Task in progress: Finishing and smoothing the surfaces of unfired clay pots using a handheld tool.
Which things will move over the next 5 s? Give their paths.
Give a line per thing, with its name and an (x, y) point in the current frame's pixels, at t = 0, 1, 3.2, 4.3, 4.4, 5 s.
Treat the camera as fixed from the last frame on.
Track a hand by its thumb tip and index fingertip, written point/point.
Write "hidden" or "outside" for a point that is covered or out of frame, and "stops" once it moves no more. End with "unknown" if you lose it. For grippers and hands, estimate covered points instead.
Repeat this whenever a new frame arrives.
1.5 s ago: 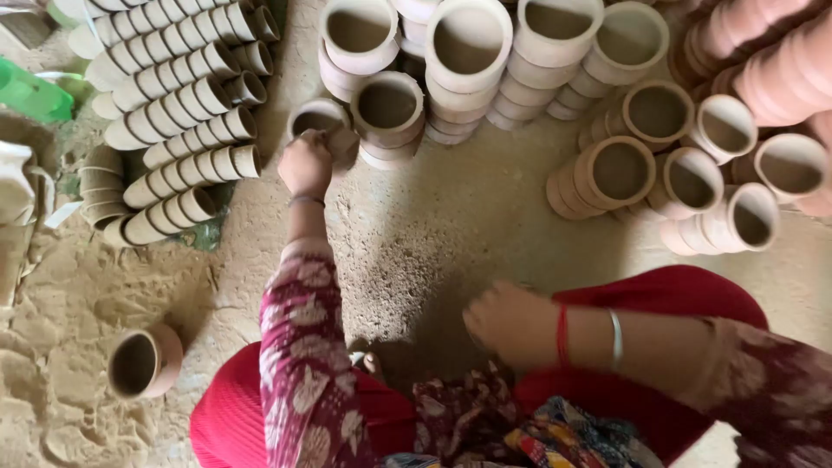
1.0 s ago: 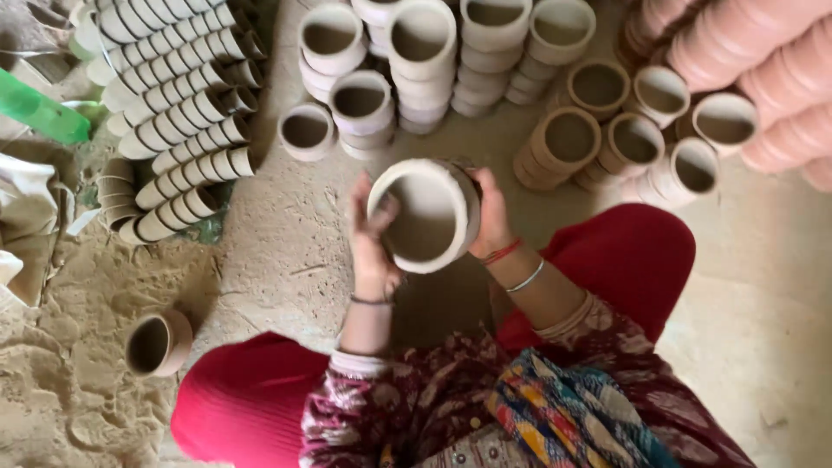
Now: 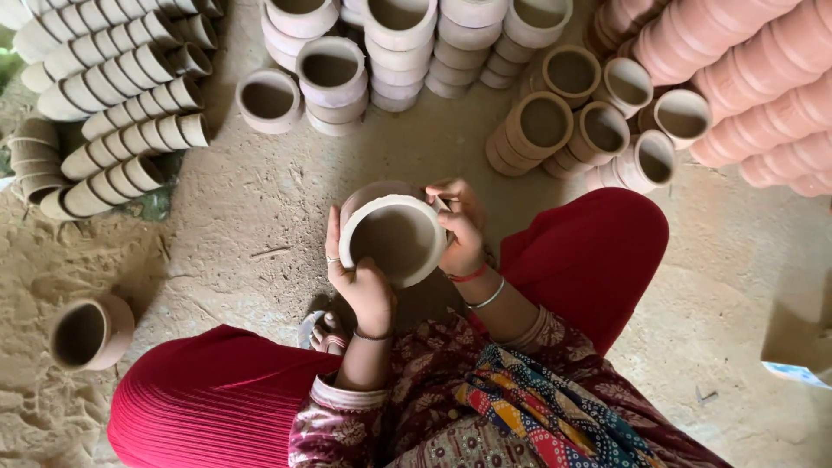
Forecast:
shallow unfired clay pot: (391, 235) (416, 286) (374, 243) (403, 265) stops
small ring-shaped scraping tool: (441, 205) (403, 251) (418, 213) (442, 227) stops
left hand: (368, 263)/(333, 208) (378, 248)/(351, 208) unknown
right hand: (447, 215)/(434, 198) (396, 253)/(393, 243) (409, 228)/(396, 197) (434, 230)/(423, 207) (433, 234)/(421, 211) (438, 234)/(428, 214)

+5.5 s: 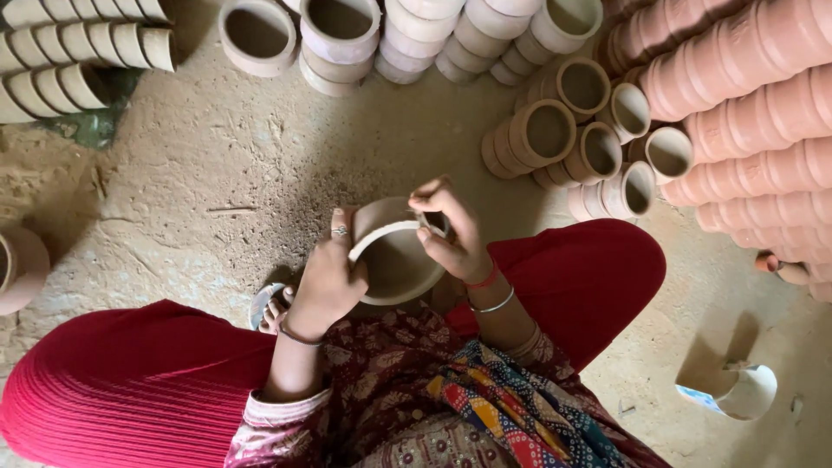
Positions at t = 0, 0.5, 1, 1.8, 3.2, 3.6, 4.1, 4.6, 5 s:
shallow unfired clay pot: (391, 252) (367, 256) (383, 235) (394, 241) (344, 223) (346, 224) (341, 231) (405, 229) (362, 228)
small ring-shaped scraping tool: (433, 222) (409, 220) (438, 210) hidden (377, 240) (383, 248) (376, 252) (450, 187) (386, 237)
left hand: (349, 263)/(338, 202) (338, 222)/(309, 183) (335, 253)/(333, 189) (363, 224)/(334, 194) (329, 218)/(342, 255) (293, 210)/(315, 251) (293, 198)/(314, 213) (375, 229)/(354, 251) (354, 222)/(360, 250)
right hand: (421, 227)/(417, 207) (386, 228)/(382, 201) (418, 214)/(425, 186) (422, 182)/(390, 169) (354, 253)/(370, 206) (359, 258)/(371, 218) (357, 259)/(363, 222) (460, 190)/(436, 175) (369, 251)/(387, 196)

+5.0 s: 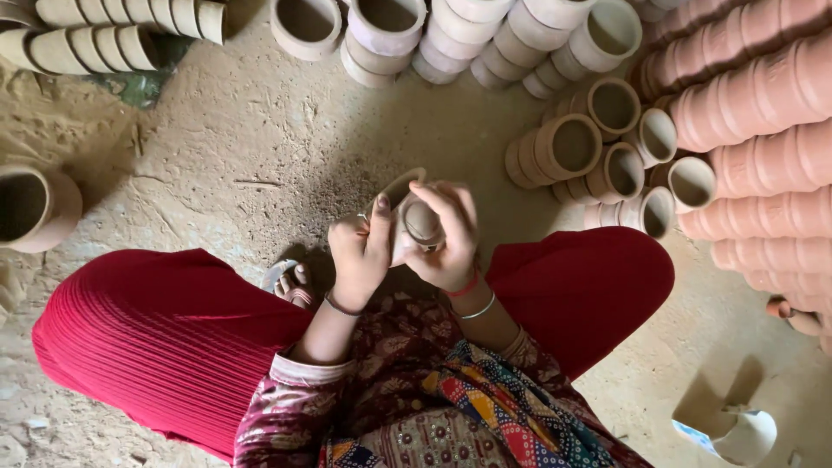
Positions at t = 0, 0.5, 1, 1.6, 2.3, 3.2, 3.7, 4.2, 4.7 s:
shallow unfired clay pot: (397, 212) (377, 206) (375, 211) (394, 220) (396, 239) (400, 216) (396, 216) (388, 220) (409, 231)
small ring-shaped scraping tool: (421, 221) (404, 241) (396, 238) (471, 208) (435, 222) hidden hidden hidden (461, 259)
left hand: (388, 206)/(388, 235) (341, 193)/(356, 226) (324, 189)/(344, 227) (369, 270)/(396, 193) (413, 301)/(431, 270) (389, 287)/(408, 244) (386, 288)/(401, 239) (378, 289)/(389, 237) (408, 306)/(420, 241)
right hand: (403, 233)/(428, 181) (389, 251)/(400, 210) (374, 250)/(389, 201) (482, 226)/(465, 175) (428, 224)/(416, 197) (566, 214)/(572, 135) (575, 292)/(555, 236) (588, 377)/(544, 341) (442, 264)/(460, 223)

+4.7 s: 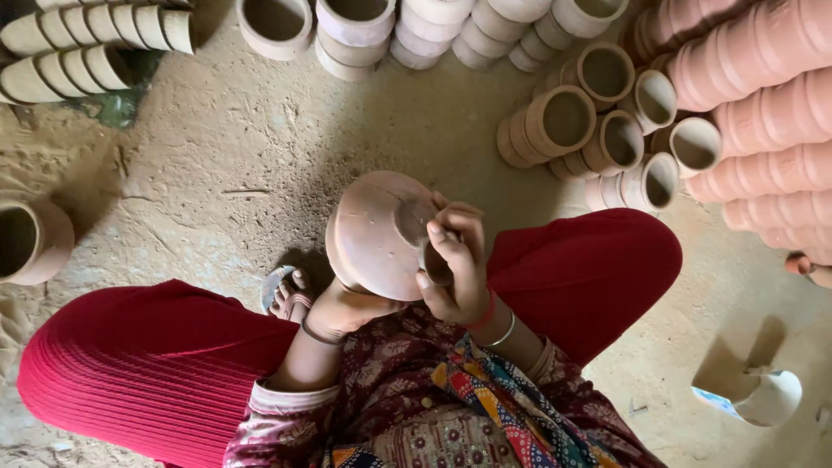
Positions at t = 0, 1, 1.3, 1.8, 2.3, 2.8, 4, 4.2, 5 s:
shallow unfired clay pot: (383, 235) (397, 243) (385, 241) (382, 249) (417, 251) (361, 202) (357, 209) (350, 205) (406, 230)
small ring-shaped scraping tool: (435, 260) (469, 188) (447, 252) (435, 238) (408, 190) (451, 184) (385, 280) (387, 267) hidden
left hand: (394, 309)/(400, 242) (391, 310)/(408, 253) (394, 311)/(402, 246) (417, 294)/(434, 268) (407, 316)/(430, 297) (301, 201)/(331, 174) (286, 208)/(321, 182) (289, 210)/(324, 189) (382, 246)/(390, 258)
right hand: (419, 267)/(429, 224) (477, 199)/(452, 169) (438, 264)/(433, 224) (426, 247)/(421, 215) (434, 186)/(419, 187) (462, 194)/(443, 160) (368, 281)/(389, 244) (365, 267)/(382, 229) (425, 167)/(419, 156)

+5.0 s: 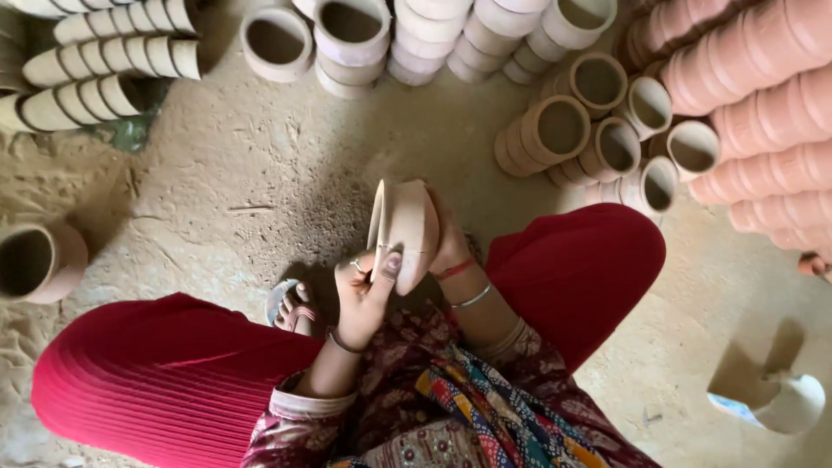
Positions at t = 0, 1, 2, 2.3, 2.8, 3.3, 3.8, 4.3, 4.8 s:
shallow unfired clay pot: (404, 235) (375, 227) (376, 230) (413, 244) (381, 248) (383, 254) (411, 242) (351, 244) (355, 241)
small ring-shaped scraping tool: hidden (402, 234) (402, 234) (408, 238) (420, 244) (402, 248) (424, 181) (390, 290) (390, 258)
left hand: (381, 251)/(390, 263) (326, 234)/(353, 235) (334, 232)/(362, 237) (423, 277)/(423, 273) (357, 260)/(364, 285) (362, 268)/(364, 285) (425, 277)/(427, 268) (300, 244)/(363, 216) (328, 276)/(366, 246)
right hand: (422, 174)/(417, 164) (381, 236)/(403, 211) (383, 234)/(397, 212) (435, 184)/(420, 172) (409, 256)/(389, 232) (397, 260)/(381, 234) (435, 192)/(411, 165) (388, 284)/(400, 243) (380, 259)/(383, 217)

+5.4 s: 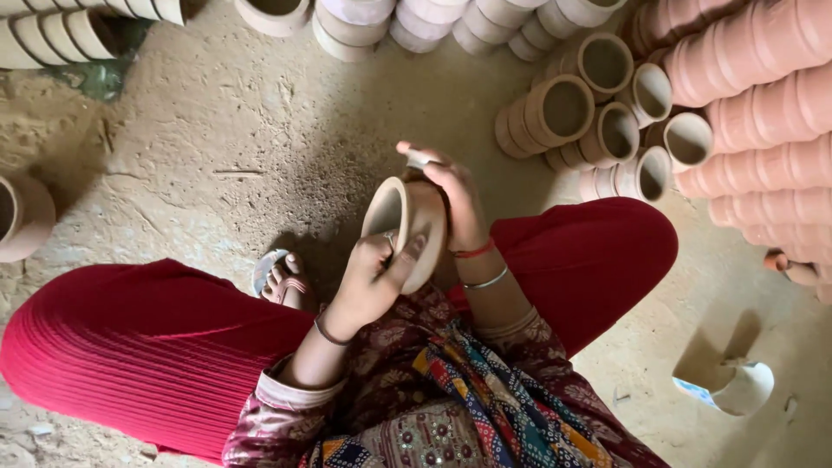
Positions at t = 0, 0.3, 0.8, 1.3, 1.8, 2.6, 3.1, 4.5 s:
shallow unfired clay pot: (406, 231) (384, 222) (369, 208) (413, 231) (362, 215) (418, 228) (378, 219) (415, 226)
small ring-shaped scraping tool: (419, 161) (428, 236) (395, 213) (396, 237) (397, 263) (442, 157) (411, 250) (473, 166)
left hand: (422, 247)/(420, 254) (358, 215)/(375, 252) (366, 251)/(381, 250) (441, 255)/(416, 268) (327, 218)/(375, 205) (434, 250)/(423, 268) (340, 230)/(368, 249) (423, 242)/(419, 260)
right hand: (428, 176)/(400, 162) (425, 241)/(412, 198) (396, 234)/(387, 185) (423, 181)/(408, 183) (395, 258)/(404, 208) (449, 168)/(423, 140) (405, 268)/(393, 222) (484, 178)/(466, 141)

